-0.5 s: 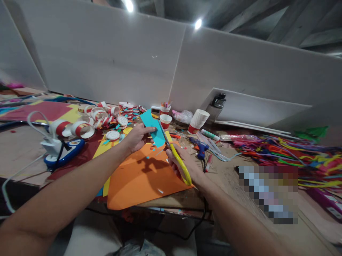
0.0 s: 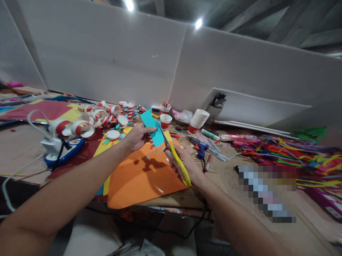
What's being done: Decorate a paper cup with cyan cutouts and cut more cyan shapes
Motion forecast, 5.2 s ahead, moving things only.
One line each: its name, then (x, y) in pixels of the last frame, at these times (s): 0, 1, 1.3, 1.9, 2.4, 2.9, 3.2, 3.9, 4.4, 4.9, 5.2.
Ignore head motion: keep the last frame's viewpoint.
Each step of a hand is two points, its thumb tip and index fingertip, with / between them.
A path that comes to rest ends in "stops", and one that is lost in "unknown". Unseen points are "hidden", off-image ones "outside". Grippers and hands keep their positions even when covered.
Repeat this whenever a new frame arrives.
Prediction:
cyan paper strip: (153, 128) (154, 132) (154, 132) (161, 135) (165, 132) (145, 115) (147, 117) (148, 117) (147, 118) (150, 122) (155, 128)
yellow-handled scissors: (173, 150) (173, 151) (172, 151) (183, 140) (185, 139) (175, 148) (173, 148) (173, 149) (173, 149) (173, 151) (176, 151)
left hand: (157, 129)/(156, 129) (159, 127)/(157, 130) (159, 128)/(158, 131) (162, 140)/(171, 135) (168, 139)/(166, 142) (154, 119)/(151, 121) (156, 121)/(153, 124) (157, 121)/(155, 124) (155, 120)/(153, 123) (157, 124)/(153, 126) (162, 129)/(157, 130)
right hand: (163, 153)/(165, 155) (164, 154)/(166, 156) (164, 155)/(165, 157) (170, 143)/(173, 136) (171, 145)/(175, 137) (166, 150)/(168, 151) (163, 153)/(166, 152) (164, 152)/(166, 155) (164, 151)/(165, 153) (177, 156)/(178, 152) (167, 147)/(171, 130)

